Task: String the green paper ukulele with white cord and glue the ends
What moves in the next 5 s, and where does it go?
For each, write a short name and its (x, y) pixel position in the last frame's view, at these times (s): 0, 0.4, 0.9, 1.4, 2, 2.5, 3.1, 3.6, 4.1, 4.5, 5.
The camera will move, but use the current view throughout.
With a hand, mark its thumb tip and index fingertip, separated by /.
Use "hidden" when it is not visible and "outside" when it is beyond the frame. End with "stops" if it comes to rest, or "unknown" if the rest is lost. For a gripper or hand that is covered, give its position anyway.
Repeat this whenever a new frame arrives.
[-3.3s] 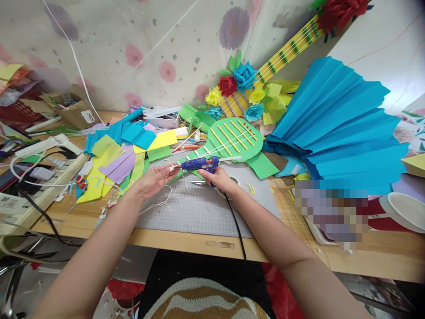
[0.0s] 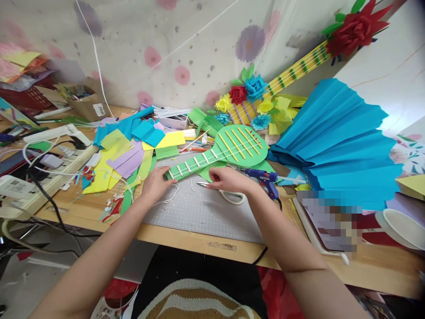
left hand: (176, 179)/(173, 168) (177, 179)/(174, 168) (176, 180)/(173, 171) (175, 180)/(173, 174) (172, 180)/(170, 172) (173, 180)/(168, 167) (171, 181)/(168, 171) stops
right hand: (206, 187)/(215, 183) (189, 172)/(189, 171) (180, 175)/(175, 172) (180, 173)/(174, 167) (175, 183)/(171, 169) (177, 179)/(170, 173) (174, 183)/(171, 167) (174, 182)/(170, 167) (175, 183)/(170, 168) (168, 175)/(168, 174) (169, 176)/(169, 174)

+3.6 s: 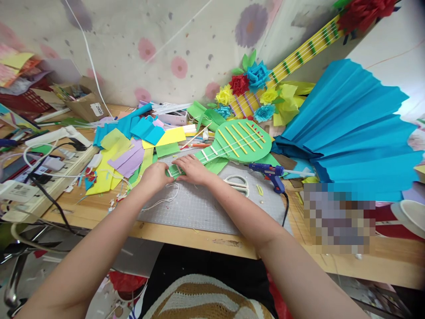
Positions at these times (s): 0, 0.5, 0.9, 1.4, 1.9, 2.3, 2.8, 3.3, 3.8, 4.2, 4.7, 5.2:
right hand: (176, 180)/(171, 165) (177, 181)/(171, 166) (170, 173)/(169, 172) (170, 174)/(171, 172) (177, 181)/(172, 164) (181, 178)/(173, 164) (181, 178)/(173, 164) (196, 171)/(191, 159) (204, 164)/(198, 158) (231, 148)/(227, 147) (194, 167)/(188, 162) (192, 170)/(189, 162)

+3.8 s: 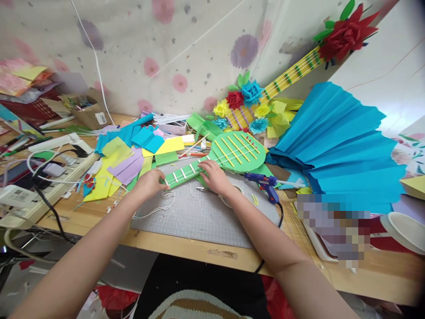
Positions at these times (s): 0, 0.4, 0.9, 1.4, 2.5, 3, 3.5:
right hand: (201, 173)/(196, 167) (227, 159)/(224, 157) (191, 176)/(186, 170) (189, 179)/(186, 170) (174, 189)/(171, 171) (182, 187)/(181, 167) (194, 184)/(194, 167)

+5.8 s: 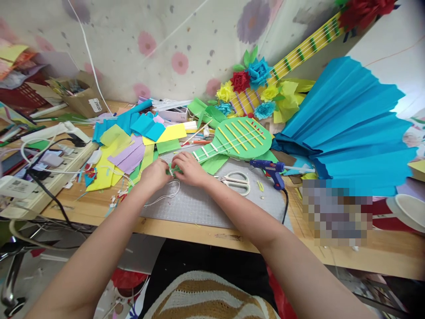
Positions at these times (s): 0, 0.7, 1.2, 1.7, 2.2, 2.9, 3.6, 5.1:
left hand: (171, 175)/(170, 173) (175, 173)/(168, 171) (172, 172)/(170, 175) (169, 170)/(168, 174) (174, 174)/(170, 175) (169, 172)/(169, 175) (168, 173)/(168, 176) (196, 168)/(186, 150)
right hand: (176, 172)/(172, 169) (177, 171)/(177, 171) (178, 171)/(177, 171) (177, 171)/(176, 171) (177, 170)/(176, 171) (176, 169)/(176, 172) (175, 169)/(175, 173) (211, 155)/(204, 158)

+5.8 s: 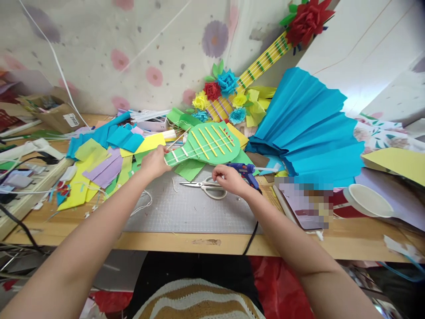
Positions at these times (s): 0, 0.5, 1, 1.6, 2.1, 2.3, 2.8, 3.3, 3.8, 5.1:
green paper ukulele: (201, 148) (201, 149) (189, 144) (184, 155) (182, 152) (180, 152) (184, 147) (187, 147) (185, 150) (181, 151)
blue hot glue gun: (244, 170) (247, 170) (245, 169) (262, 158) (256, 158) (253, 160) (255, 157) (254, 155) (244, 148) (219, 157)
white cord: (142, 201) (142, 202) (130, 199) (123, 202) (131, 193) stops
left hand: (171, 168)/(166, 153) (167, 173)/(163, 161) (151, 166)/(146, 152) (141, 163)/(144, 152) (199, 153)/(201, 147) (219, 165)/(212, 147) (216, 178)/(216, 151) (218, 179)/(216, 157) (211, 181)/(211, 160) (204, 173)/(200, 158)
right hand: (220, 178)/(215, 182) (249, 186)/(259, 188) (239, 177)/(239, 175) (252, 161)/(248, 165) (244, 162)/(244, 165) (244, 165)/(246, 167) (243, 161)/(244, 163) (243, 157)/(245, 159) (229, 156)/(232, 153) (208, 170)/(219, 159)

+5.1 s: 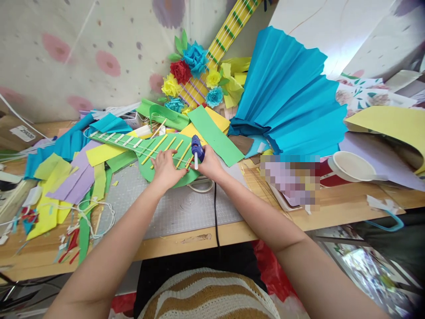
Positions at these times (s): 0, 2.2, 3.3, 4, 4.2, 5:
blue hot glue gun: (197, 149) (217, 143) (215, 162) (231, 149) (232, 148) (229, 151)
left hand: (184, 169)/(178, 154) (176, 164)/(188, 161) (185, 169)/(184, 160) (186, 168)/(191, 167) (185, 172)/(192, 171) (185, 171)/(191, 171)
right hand: (189, 165)/(198, 151) (209, 151)/(212, 152) (208, 170)/(215, 171) (225, 152)/(225, 160) stops

